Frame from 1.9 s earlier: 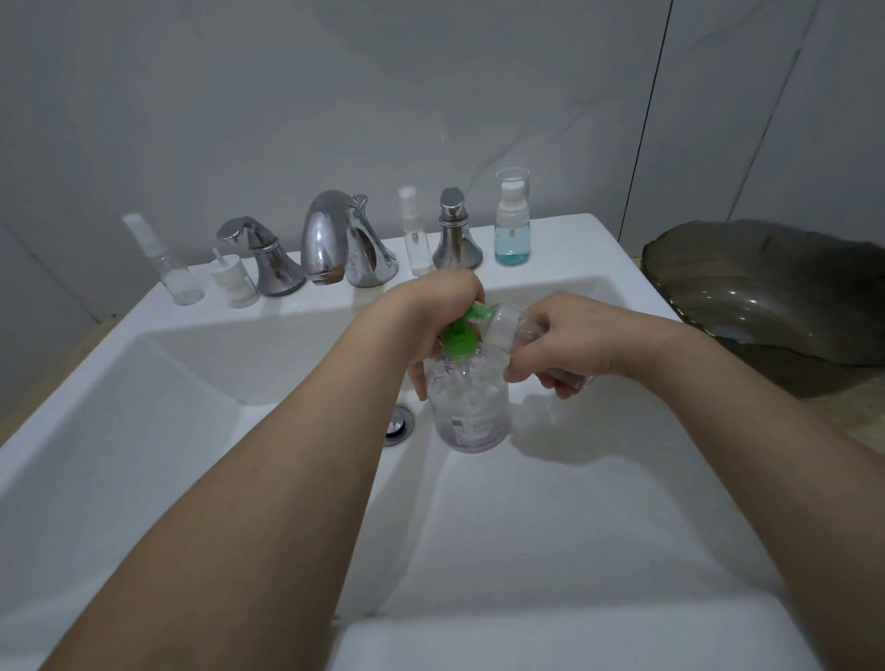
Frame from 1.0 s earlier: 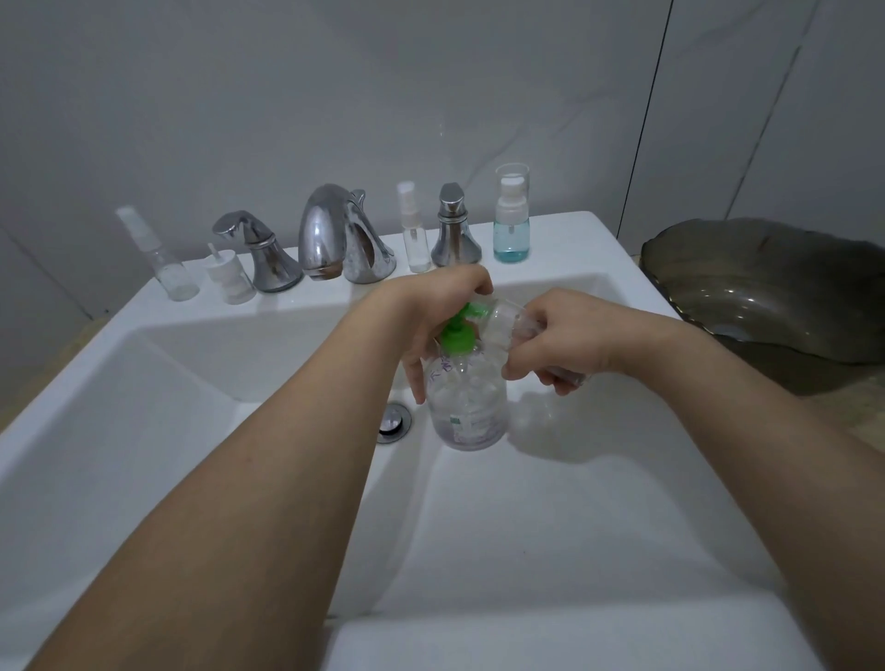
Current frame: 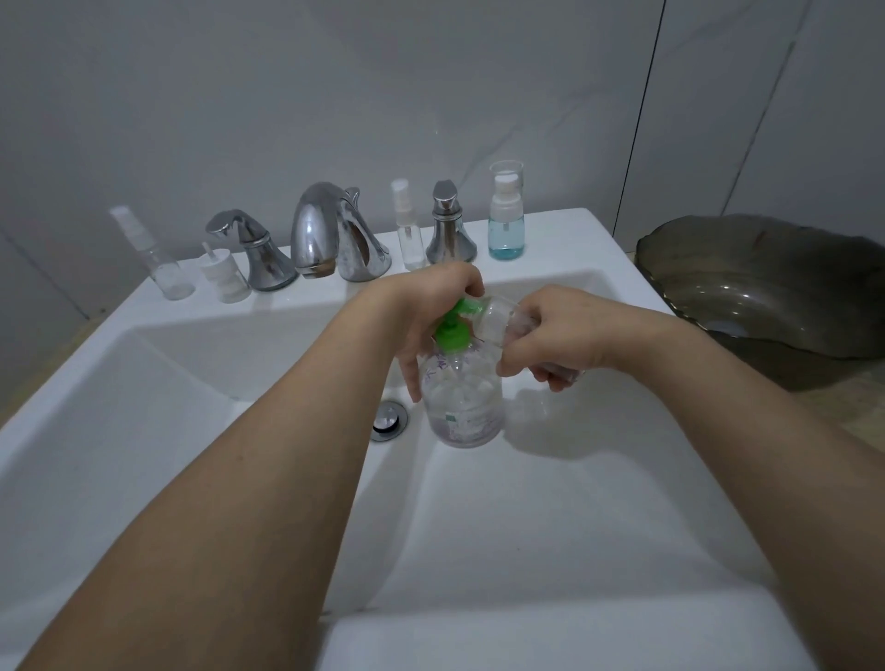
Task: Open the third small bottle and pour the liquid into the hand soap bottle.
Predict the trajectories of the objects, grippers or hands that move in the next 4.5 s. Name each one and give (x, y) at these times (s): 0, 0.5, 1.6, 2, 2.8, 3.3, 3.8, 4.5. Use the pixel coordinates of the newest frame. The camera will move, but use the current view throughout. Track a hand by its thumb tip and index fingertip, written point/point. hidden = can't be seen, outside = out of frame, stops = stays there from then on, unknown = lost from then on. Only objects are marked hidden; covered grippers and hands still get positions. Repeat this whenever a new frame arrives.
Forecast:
left hand: (475, 300)/(482, 334) (454, 313)/(471, 334) (476, 296)/(479, 328) (459, 314)/(475, 335) (476, 291)/(481, 325) (463, 308)/(473, 332) (467, 306)/(480, 329) (471, 286)/(468, 309)

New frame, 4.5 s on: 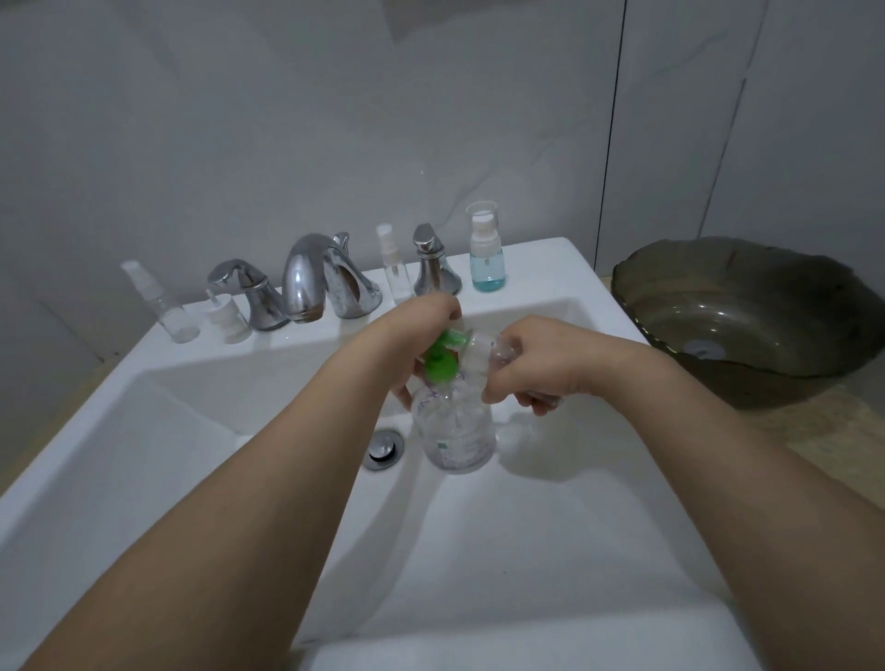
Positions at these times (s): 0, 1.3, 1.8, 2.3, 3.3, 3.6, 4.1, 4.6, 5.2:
left hand: (454, 318)/(454, 339) (454, 327)/(452, 353) (449, 338)/(446, 363) (451, 336)/(447, 362) (450, 335)/(451, 353) (459, 329)/(455, 357) (442, 331)/(456, 346) (464, 331)/(454, 363) (452, 333)/(446, 355)
right hand: (486, 393)/(499, 385) (483, 400)/(501, 391) (482, 397)/(497, 387) (483, 399)/(500, 395) (484, 404)/(502, 403) (484, 398)/(486, 379) (481, 410)/(491, 398) (482, 397)/(486, 384) (482, 410)/(492, 399)

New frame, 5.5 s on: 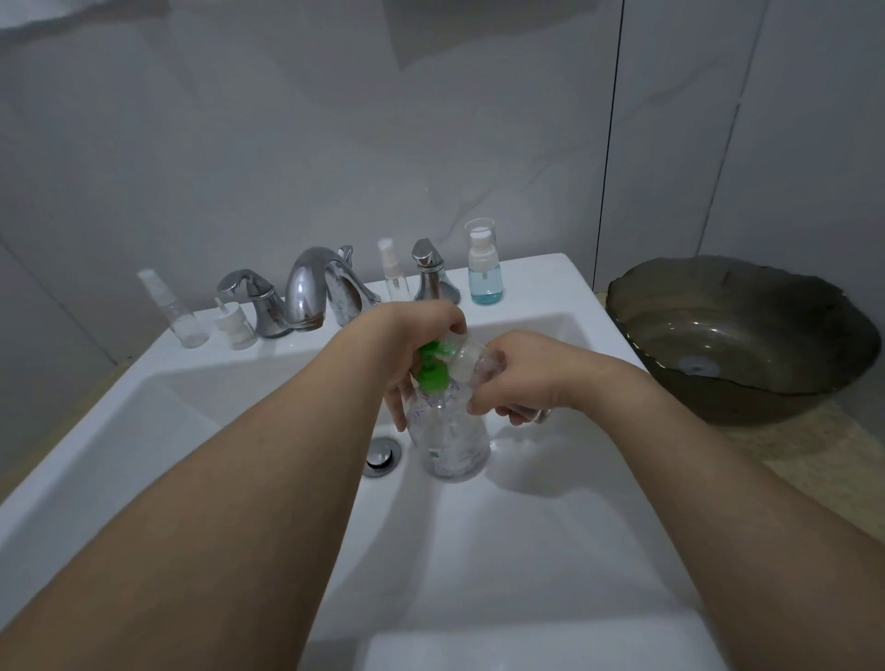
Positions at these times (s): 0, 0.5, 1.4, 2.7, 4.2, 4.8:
left hand: (462, 338)/(450, 371) (446, 359)/(453, 381) (445, 353)/(450, 377) (446, 359)/(456, 378) (446, 360)/(457, 376) (452, 354)/(454, 376)
right hand: (474, 407)/(479, 391) (475, 418)/(487, 406) (470, 411)/(482, 400) (474, 417)/(489, 408) (473, 414)/(482, 402) (479, 407)/(484, 395)

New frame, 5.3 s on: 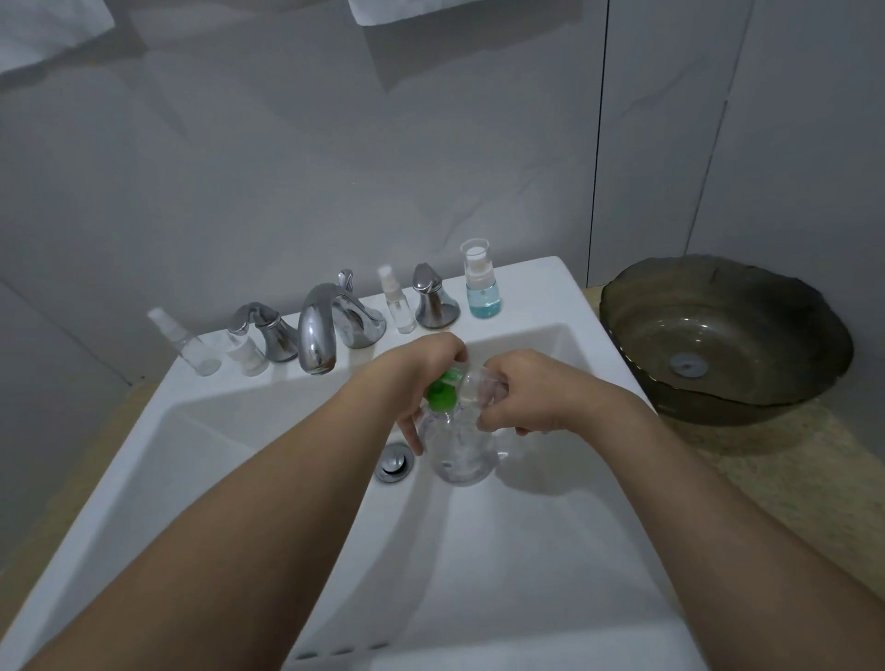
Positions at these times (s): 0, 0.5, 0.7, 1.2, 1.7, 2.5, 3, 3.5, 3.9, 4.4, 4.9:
left hand: (462, 370)/(460, 388) (459, 373)/(462, 387) (469, 361)/(464, 384) (455, 369)/(458, 380) (449, 371)/(456, 385) (453, 364)/(464, 389) (447, 363)/(453, 377) (470, 357)/(468, 383) (447, 365)/(455, 377) (466, 341)/(465, 374) (450, 368)/(462, 382)

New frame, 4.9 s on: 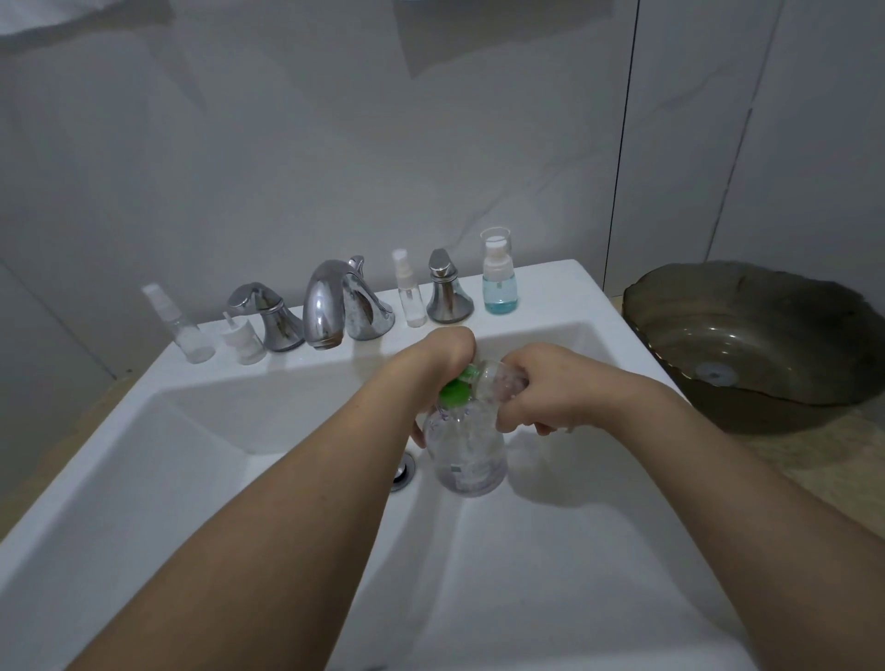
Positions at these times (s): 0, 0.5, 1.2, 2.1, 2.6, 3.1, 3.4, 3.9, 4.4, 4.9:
left hand: (462, 364)/(473, 383) (474, 360)/(474, 387) (465, 368)/(473, 389) (469, 357)/(469, 383) (463, 361)/(470, 384) (465, 357)/(468, 384) (456, 362)/(462, 376) (474, 350)/(471, 381) (459, 362)/(467, 379) (468, 352)/(477, 386)

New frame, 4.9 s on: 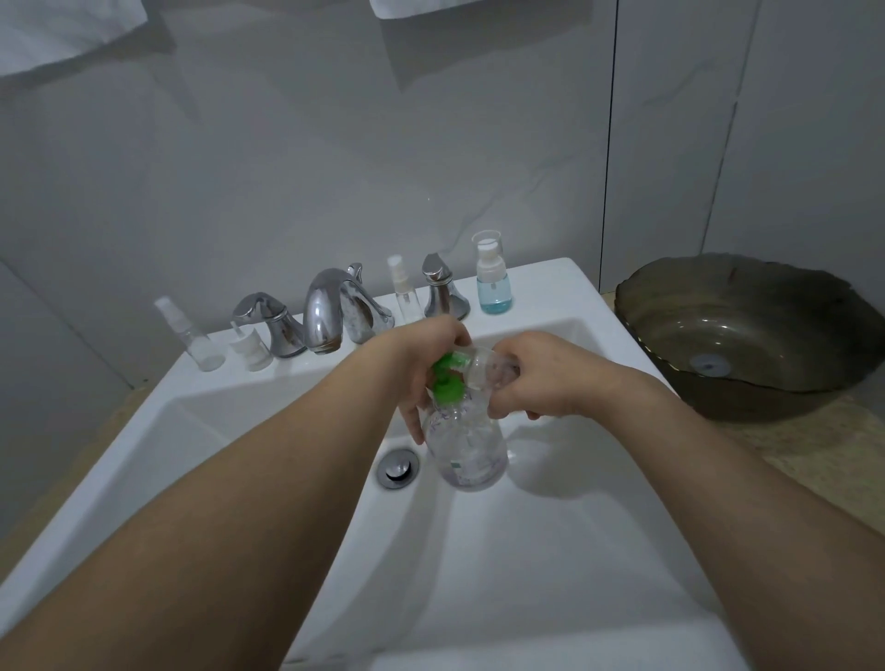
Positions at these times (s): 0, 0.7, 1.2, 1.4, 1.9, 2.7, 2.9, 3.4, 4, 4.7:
left hand: (465, 352)/(475, 384) (457, 365)/(468, 376) (465, 358)/(475, 388) (459, 368)/(475, 388) (468, 361)/(475, 384) (455, 371)/(474, 390) (458, 369)/(473, 388) (464, 362)/(476, 384) (466, 367)/(476, 390) (462, 372)/(480, 392)

